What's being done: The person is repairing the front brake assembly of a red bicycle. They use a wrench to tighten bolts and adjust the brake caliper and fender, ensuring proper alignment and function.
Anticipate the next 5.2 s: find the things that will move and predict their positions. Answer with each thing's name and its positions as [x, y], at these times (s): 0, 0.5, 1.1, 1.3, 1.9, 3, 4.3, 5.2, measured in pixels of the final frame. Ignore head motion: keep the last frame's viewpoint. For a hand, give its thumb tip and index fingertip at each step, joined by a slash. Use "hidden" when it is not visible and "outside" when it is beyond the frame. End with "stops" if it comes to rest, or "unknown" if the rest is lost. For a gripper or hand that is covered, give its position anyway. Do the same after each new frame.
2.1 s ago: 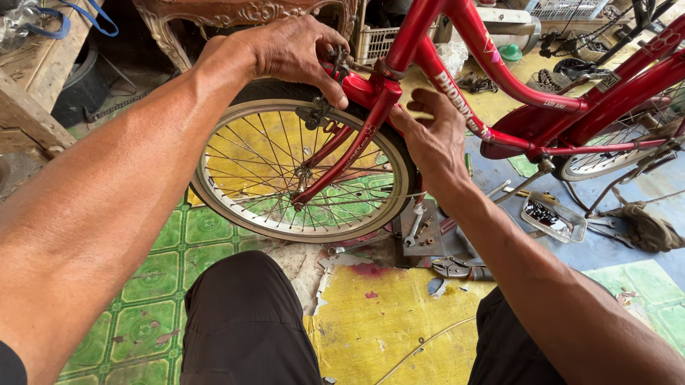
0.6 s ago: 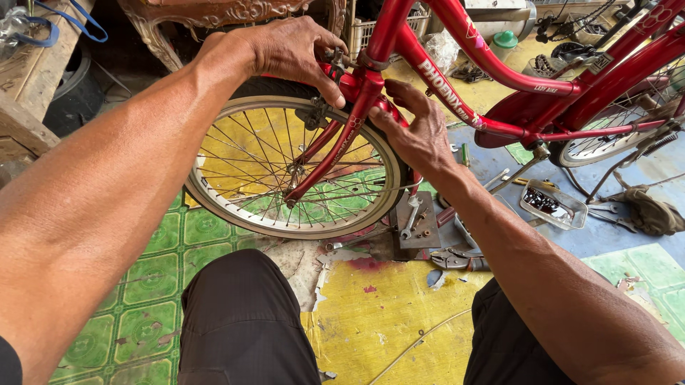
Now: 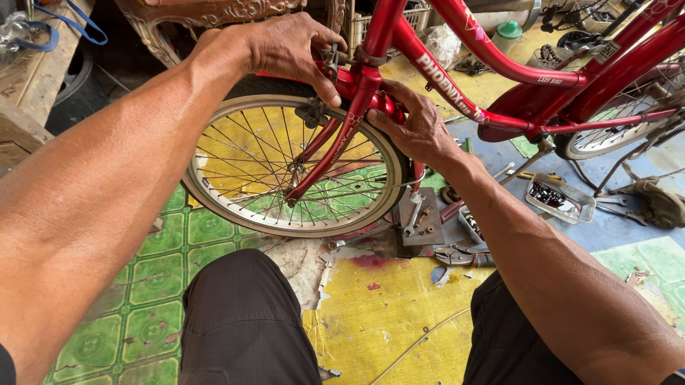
black brake caliper: [324, 83] [321, 79] [322, 76] [315, 74] [303, 73] [299, 72] [272, 68] [269, 73]
red front fender: [351, 87] [346, 84] [343, 82] [337, 81] [324, 80] [320, 78] [303, 79] [300, 78]
left hand: [333, 107]/[346, 68] [327, 109]/[340, 65] [331, 109]/[341, 67] [320, 108]/[337, 63] [309, 105]/[326, 65] [307, 102]/[330, 59] [281, 93]/[306, 57] [266, 119]/[280, 17]
right hand: [371, 115]/[376, 84] [367, 115]/[375, 71] [363, 111]/[369, 75] [358, 111]/[364, 78] [348, 108]/[352, 62] [346, 109]/[349, 58] [324, 103]/[325, 71] [326, 107]/[331, 51]

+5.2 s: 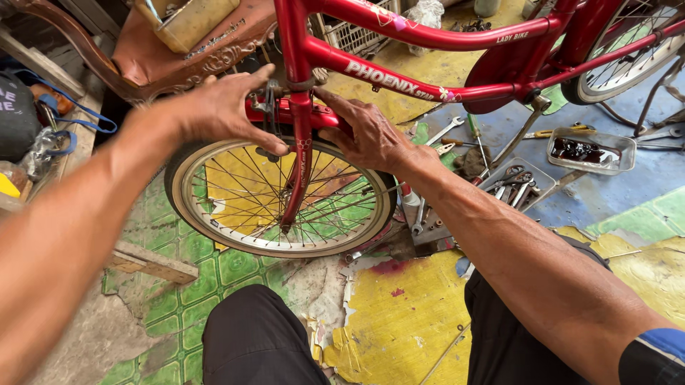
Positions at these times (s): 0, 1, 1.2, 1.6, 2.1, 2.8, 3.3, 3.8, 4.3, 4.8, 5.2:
black brake caliper: [269, 115] [272, 112] [268, 114] [258, 113] [255, 110] [263, 115] [271, 114] [276, 113] [282, 112] stops
left hand: [276, 157]/[266, 62] [282, 136]/[266, 105] [287, 124]/[265, 103] [265, 114]/[255, 98] [264, 111]/[258, 104] [261, 104]/[243, 80] [285, 72]/[261, 93] [278, 68]/[276, 82] [292, 64]/[289, 86] [293, 63]/[280, 88] [298, 52]/[304, 84]
right hand: [326, 130]/[314, 80] [323, 130]/[322, 99] [326, 129]/[319, 101] [314, 139]/[321, 104] [313, 134]/[320, 102] [313, 138]/[320, 105] [322, 135]/[329, 103] [326, 134]/[333, 102] stops

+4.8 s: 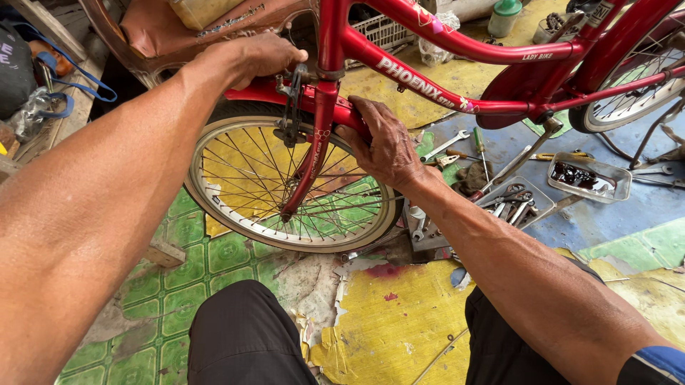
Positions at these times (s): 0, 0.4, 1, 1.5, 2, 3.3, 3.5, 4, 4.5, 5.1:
black brake caliper: [294, 102] [294, 101] [295, 103] [300, 103] [295, 102] [281, 100] [280, 100] [277, 100] [279, 103] [283, 101]
left hand: [309, 52]/[292, 75] [316, 41]/[316, 75] [212, 91]/[212, 97] [279, 132]/[284, 134] [286, 133]/[281, 133] [317, 75]/[310, 89] [316, 74]/[310, 89] [313, 75]/[310, 93] [313, 72]/[313, 92] [314, 52]/[321, 75]
right hand: [339, 129]/[350, 98] [339, 129]/[350, 98] [342, 130]/[351, 100] [345, 131]/[356, 98] [341, 132]/[352, 96] [328, 130]/[337, 95] [328, 129]/[335, 95] [328, 127]/[336, 91] [334, 126]/[338, 76] [336, 127]/[337, 72]

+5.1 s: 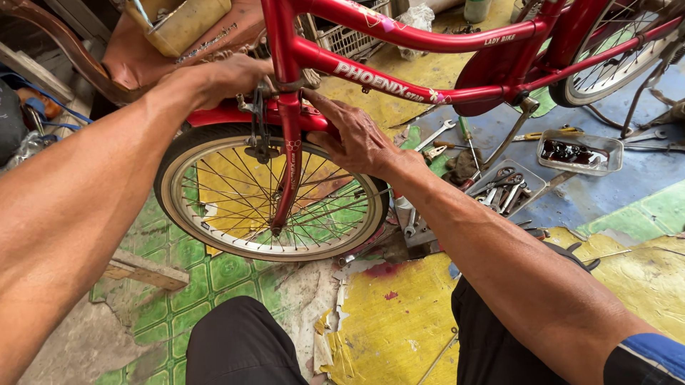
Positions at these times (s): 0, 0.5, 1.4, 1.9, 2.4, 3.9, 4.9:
red bicycle: [436, 96] [436, 96] [436, 96] [436, 96] [436, 96] [438, 103] [462, 83]
black brake caliper: [260, 118] [257, 106] [252, 100] [253, 98] [252, 103] [256, 127] [355, 112]
red front fender: [279, 114] [285, 115] [280, 113] [282, 112] [280, 115] [273, 120] [346, 126]
left hand: [284, 65]/[296, 86] [277, 99]/[236, 97] [263, 101]/[253, 83] [263, 103]/[254, 86] [261, 107]/[253, 88] [188, 97]/[184, 97] [290, 133]/[295, 142]
right hand: [314, 137]/[306, 83] [320, 133]/[310, 83] [316, 130]/[306, 93] [311, 133]/[305, 89] [307, 146]/[330, 113] [318, 152]/[334, 128] [405, 97]/[418, 85]

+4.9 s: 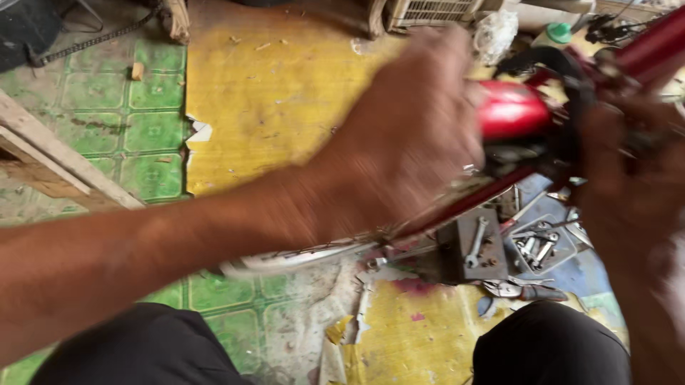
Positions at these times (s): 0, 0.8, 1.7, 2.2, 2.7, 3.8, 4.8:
red bicycle: [599, 118] [596, 138] [603, 111] [567, 121] [567, 127] [551, 135] [551, 135]
black brake caliper: [569, 102] [594, 128] [542, 85] [463, 59] [432, 38] [386, 74] [375, 73]
red front fender: [519, 110] [537, 144] [476, 80] [450, 54] [450, 54] [423, 99] [425, 94]
left hand: [473, 84]/[457, 98] [512, 238]/[509, 124] unknown
right hand: [596, 109]/[603, 102] [642, 141]/[610, 146] [565, 48]/[564, 81] [492, 10]/[499, 15] [508, 95]/[505, 77] [418, 125]/[424, 93] [421, 133]/[429, 99]

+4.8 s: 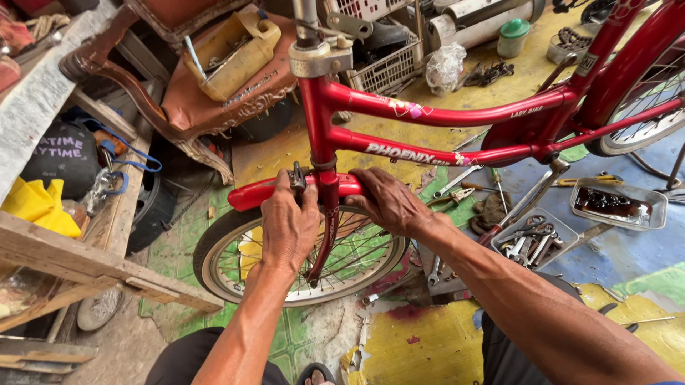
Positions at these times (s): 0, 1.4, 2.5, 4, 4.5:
black brake caliper: [298, 180] [298, 177] [299, 176] [299, 174] [259, 180]
left hand: [312, 185]/[298, 181] [309, 189]/[299, 190] [312, 190]/[283, 166] [306, 184]/[293, 178] [272, 187]/[251, 167]

